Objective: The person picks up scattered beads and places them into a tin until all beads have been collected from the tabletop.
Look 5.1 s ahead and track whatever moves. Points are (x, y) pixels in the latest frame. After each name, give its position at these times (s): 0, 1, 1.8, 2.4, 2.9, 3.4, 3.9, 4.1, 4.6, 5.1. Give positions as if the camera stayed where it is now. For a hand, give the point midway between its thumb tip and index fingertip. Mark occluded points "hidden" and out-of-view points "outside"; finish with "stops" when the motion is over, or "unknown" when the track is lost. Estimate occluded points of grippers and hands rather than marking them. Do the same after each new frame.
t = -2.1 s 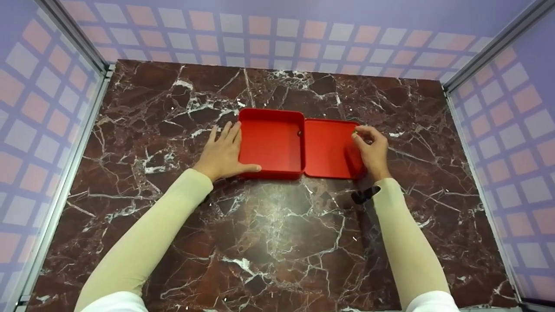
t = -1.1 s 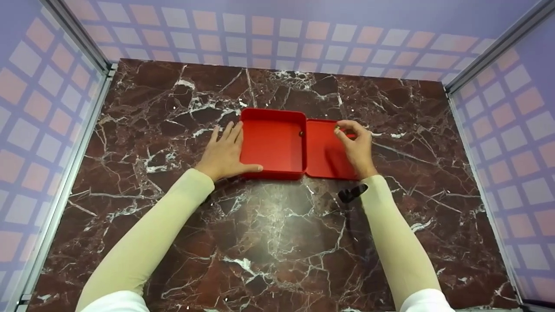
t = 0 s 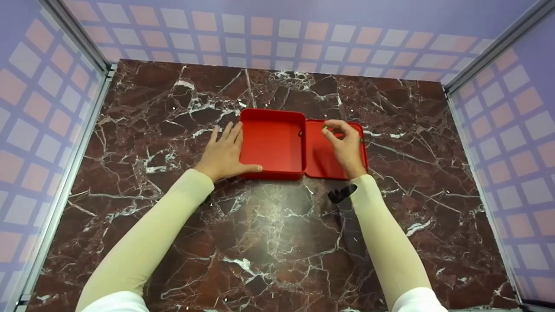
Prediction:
small amber bead: (324, 127) (317, 128) (308, 129) (304, 129) (301, 129) (299, 130) stops
right hand: (321, 124) (311, 124) (303, 125) (299, 126) (296, 126) (293, 127) stops

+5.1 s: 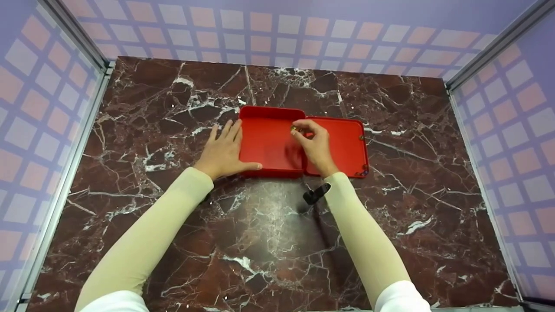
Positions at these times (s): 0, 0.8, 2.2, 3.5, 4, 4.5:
small amber bead: (294, 128) (296, 164) (296, 164) (296, 164) hidden hidden
right hand: (290, 125) (290, 125) (304, 122) (317, 123) (320, 123) (324, 124)

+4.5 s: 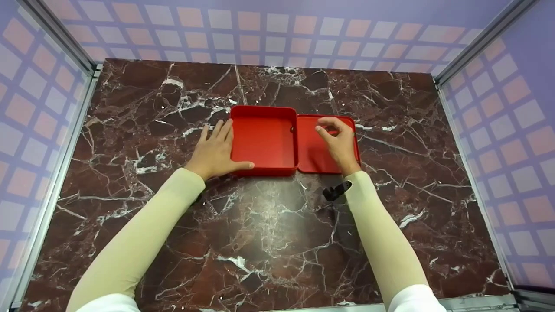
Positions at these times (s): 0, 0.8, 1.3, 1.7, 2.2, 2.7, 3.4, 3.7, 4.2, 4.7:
right hand: (314, 121) (320, 122) (324, 123) (328, 123) (332, 123) (336, 122) (341, 123) (344, 124) (350, 126) (354, 128)

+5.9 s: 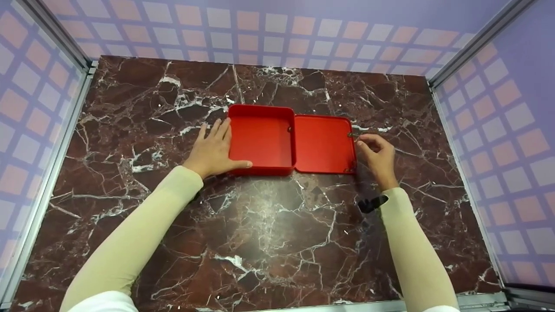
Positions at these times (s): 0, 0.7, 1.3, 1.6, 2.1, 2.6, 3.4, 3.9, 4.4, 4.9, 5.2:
right hand: (356, 137) (357, 143) (355, 148) (354, 151) (352, 155) (351, 157) (346, 155) stops

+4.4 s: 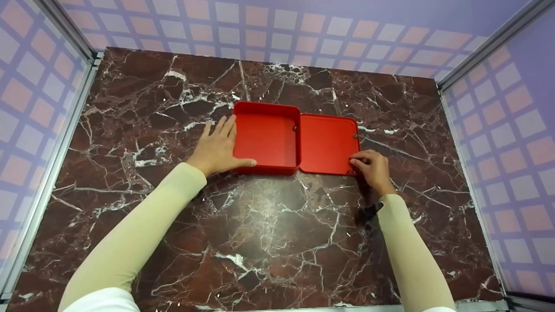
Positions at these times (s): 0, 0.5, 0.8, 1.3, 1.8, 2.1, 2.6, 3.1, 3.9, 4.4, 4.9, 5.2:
small red bead: (351, 159) (352, 158) (352, 157) (353, 154) (353, 152) (352, 150) (350, 148) (347, 146) (339, 143) (334, 143) (330, 142) (327, 141)
right hand: (347, 155) (348, 154) (349, 153) (349, 151) (349, 149) (348, 147) (347, 145) (343, 142) (336, 140) (330, 140) (327, 139) (324, 138)

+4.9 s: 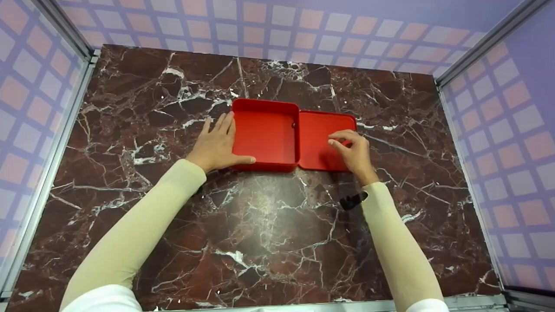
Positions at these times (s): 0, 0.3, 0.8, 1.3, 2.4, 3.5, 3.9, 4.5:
small red bead: (329, 139) (326, 138) (321, 138) (314, 136) (300, 136) (289, 137) stops
right hand: (326, 135) (323, 135) (318, 134) (312, 133) (297, 133) (286, 134) stops

